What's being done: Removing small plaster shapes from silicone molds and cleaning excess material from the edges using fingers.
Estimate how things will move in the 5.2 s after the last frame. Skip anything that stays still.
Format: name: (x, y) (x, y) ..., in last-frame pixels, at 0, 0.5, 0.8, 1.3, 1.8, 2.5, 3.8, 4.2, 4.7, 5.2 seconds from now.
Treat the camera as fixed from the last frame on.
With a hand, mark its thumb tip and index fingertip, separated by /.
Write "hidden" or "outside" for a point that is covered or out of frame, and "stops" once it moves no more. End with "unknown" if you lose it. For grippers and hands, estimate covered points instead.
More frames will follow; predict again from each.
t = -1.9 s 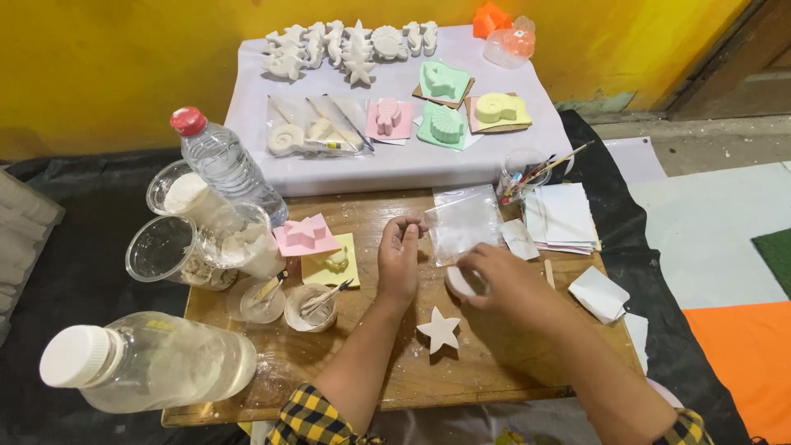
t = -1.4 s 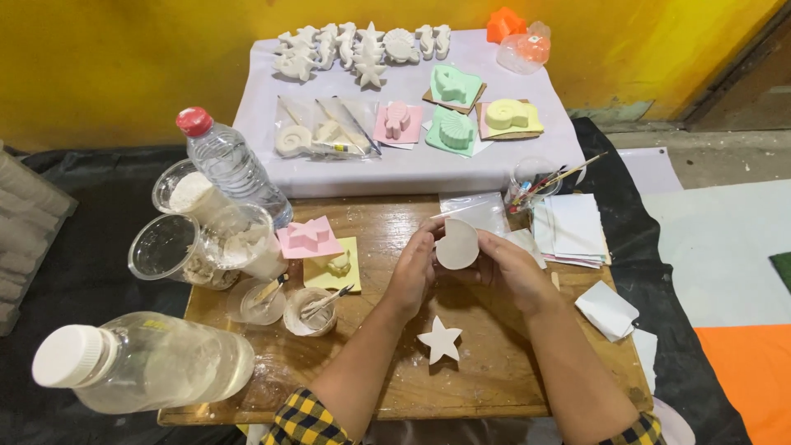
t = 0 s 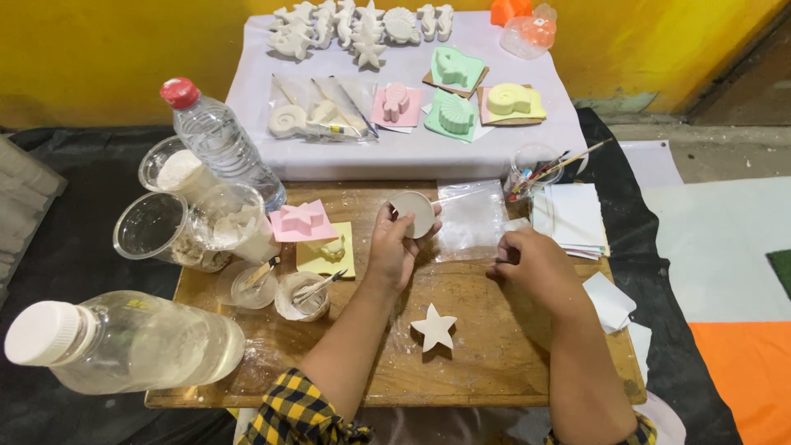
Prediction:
spiral shell plaster shape: (412, 214) (420, 215) (416, 211) (413, 219) (413, 219) (420, 227) (430, 231) stops
small gray sandpaper piece: (504, 253) (450, 213) (441, 213) (430, 218) (430, 229) (435, 226) (444, 223) hidden hidden hidden
left hand: (412, 216)/(404, 197) (419, 221)/(410, 193) (415, 216)/(412, 185) (413, 218)/(415, 193) (409, 218)/(411, 197) (422, 224)/(426, 203) (441, 243)/(441, 212) (447, 248)/(444, 219) (441, 244)/(441, 212) (450, 252)/(446, 221)
right hand: (497, 269)/(505, 261) (451, 209)/(447, 204) (435, 219)/(437, 216) (428, 220)/(436, 218) (423, 237)/(435, 234) (432, 226)/(442, 226) (446, 222)/(450, 218) (442, 219)/(445, 215) stops

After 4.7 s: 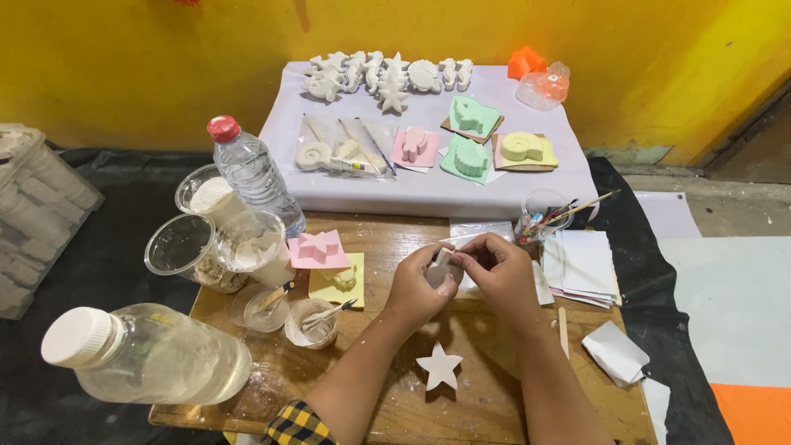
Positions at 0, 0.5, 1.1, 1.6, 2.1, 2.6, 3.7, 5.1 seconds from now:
spiral shell plaster shape: (439, 267) (442, 272) (441, 272) (441, 268) (438, 262) (428, 259) (423, 252) (437, 257)
small gray sandpaper piece: hidden hidden hidden hidden hidden (464, 239) (438, 264) hidden
left hand: (450, 280)/(452, 249) (459, 288)/(457, 258) (458, 286)/(456, 254) (451, 276)/(446, 241) (445, 266)/(442, 238) (407, 242)/(422, 236) (409, 244)/(416, 233) (428, 251)/(429, 235)
right hand: (455, 255)/(460, 252) (454, 252)/(457, 249) (456, 255)/(459, 252) (484, 248)/(458, 242) (482, 249)/(449, 242) (477, 242)/(467, 228) (437, 262)/(446, 263) (445, 246)/(455, 241)

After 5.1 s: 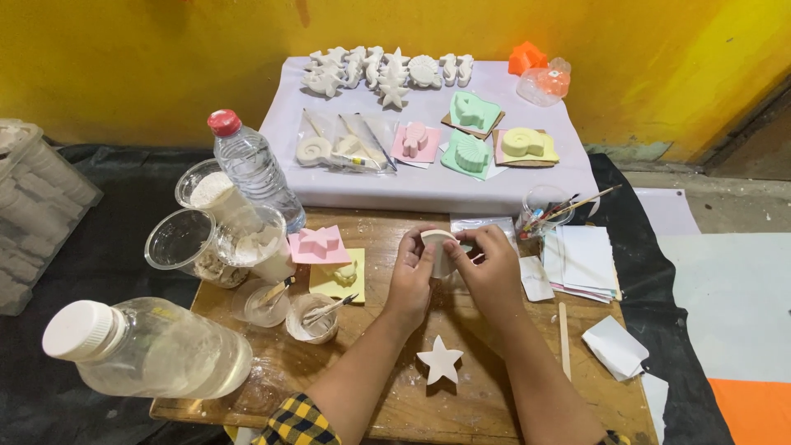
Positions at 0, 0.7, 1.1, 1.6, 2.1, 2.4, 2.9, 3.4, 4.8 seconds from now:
spiral shell plaster shape: (439, 252) (424, 244) (426, 242) (430, 244) (434, 258) (424, 254) (431, 260) (431, 260) (443, 268)
small gray sandpaper piece: hidden hidden hidden (459, 249) (479, 238) (457, 248) (445, 252) (447, 258) (460, 253)
left hand: (430, 246)/(431, 230) (414, 247)/(415, 227) (415, 246)/(414, 224) (425, 243)/(419, 216) (434, 248)/(427, 234) (422, 242)/(420, 230) (431, 245)/(433, 236) (432, 244)/(434, 235) (455, 258)/(456, 248)
right hand: (447, 241)/(457, 236) (434, 278)/(453, 233) (428, 276)/(447, 237) (449, 252)/(451, 238) (476, 237)/(473, 237) (457, 253)/(457, 253) (446, 251)/(449, 270) (450, 259)/(454, 277) (457, 254)/(461, 268)

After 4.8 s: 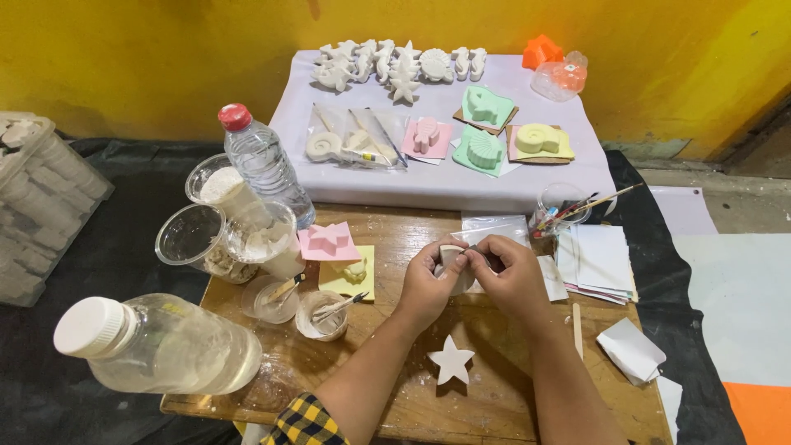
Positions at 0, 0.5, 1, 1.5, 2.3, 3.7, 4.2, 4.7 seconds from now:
spiral shell plaster shape: (455, 266) (454, 266) (460, 271) (448, 266) (426, 246) (442, 258) (452, 263) (451, 262)
small gray sandpaper piece: (472, 251) (469, 255) (475, 251) (497, 243) hidden (462, 259) (464, 254) (481, 244)
left hand: (467, 256)/(469, 245) (466, 269)/(469, 244) (469, 278)/(468, 254) (424, 235)/(456, 238) (401, 233)/(424, 221) (414, 237)/(439, 229) (431, 237)/(457, 233) (433, 246)/(453, 229)
right hand: (469, 251)/(473, 267) (469, 253)/(478, 269) (472, 253)/(478, 263) (488, 244)/(494, 224) (498, 248)/(476, 221) (463, 258)/(468, 253) (464, 249)/(474, 247) (483, 244)/(480, 233)

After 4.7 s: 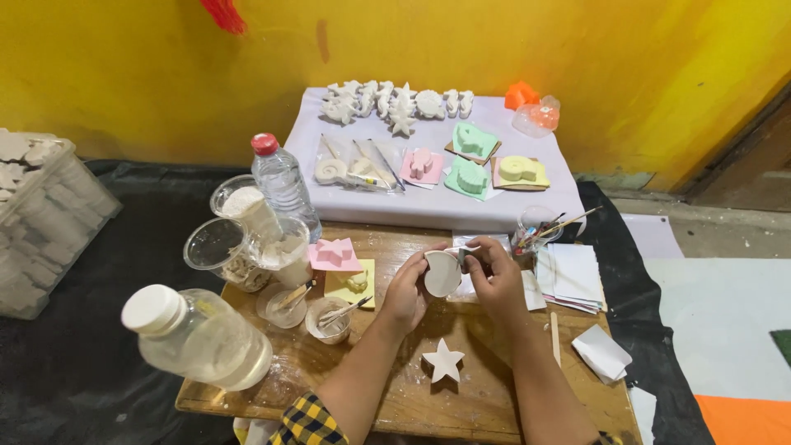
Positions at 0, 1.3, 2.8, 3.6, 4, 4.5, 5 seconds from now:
spiral shell plaster shape: (441, 273) (433, 276) (440, 290) (435, 285) (427, 274) stops
small gray sandpaper piece: (467, 256) (466, 266) (455, 277) (453, 284) (457, 277) (444, 275) (438, 281)
left hand: (425, 259)/(442, 243) (419, 259)/(438, 248) (440, 269)/(446, 278) (436, 264)/(446, 270) (412, 257)/(430, 245) (413, 259)/(433, 245) (407, 255)/(427, 242)
right hand: (469, 256)/(467, 246) (471, 264)/(472, 263) (453, 274)/(459, 270) (452, 282)/(457, 279) (457, 278)/(462, 273) (445, 277)/(453, 272) (436, 283)/(446, 282)

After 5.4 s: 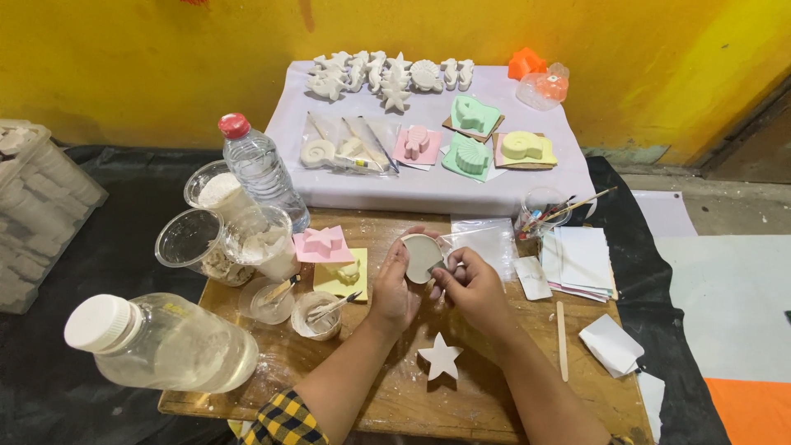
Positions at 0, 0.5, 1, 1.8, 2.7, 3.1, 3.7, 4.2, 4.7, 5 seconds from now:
spiral shell plaster shape: (421, 258) (421, 257) (413, 253) (438, 246) (431, 243) (435, 257) (471, 242) (453, 254) stops
star plaster shape: (440, 356) (440, 356) (440, 356) (440, 356) (440, 356) (440, 356) (440, 356) (445, 354) (447, 345) (436, 254)
small gray sandpaper piece: (436, 268) (438, 266) (459, 251) (473, 235) (482, 232) (486, 231) hidden hidden hidden hidden
left hand: (404, 247)/(422, 231) (404, 246)/(420, 229) (392, 247)/(408, 226) (426, 249)/(429, 236) (413, 241)/(422, 231) (419, 246)/(427, 242) (438, 263)/(432, 249) (457, 386)/(444, 335) (445, 369)/(453, 340) (430, 262)/(431, 240)
right hand: (432, 273)/(444, 272) (434, 271)/(446, 271) (457, 261)/(461, 249) (453, 261)/(451, 240) (458, 293)/(424, 285) (481, 251)/(464, 242) (476, 240)/(479, 237) (454, 249)/(460, 252) (474, 247)/(472, 251) (491, 248)/(479, 251)

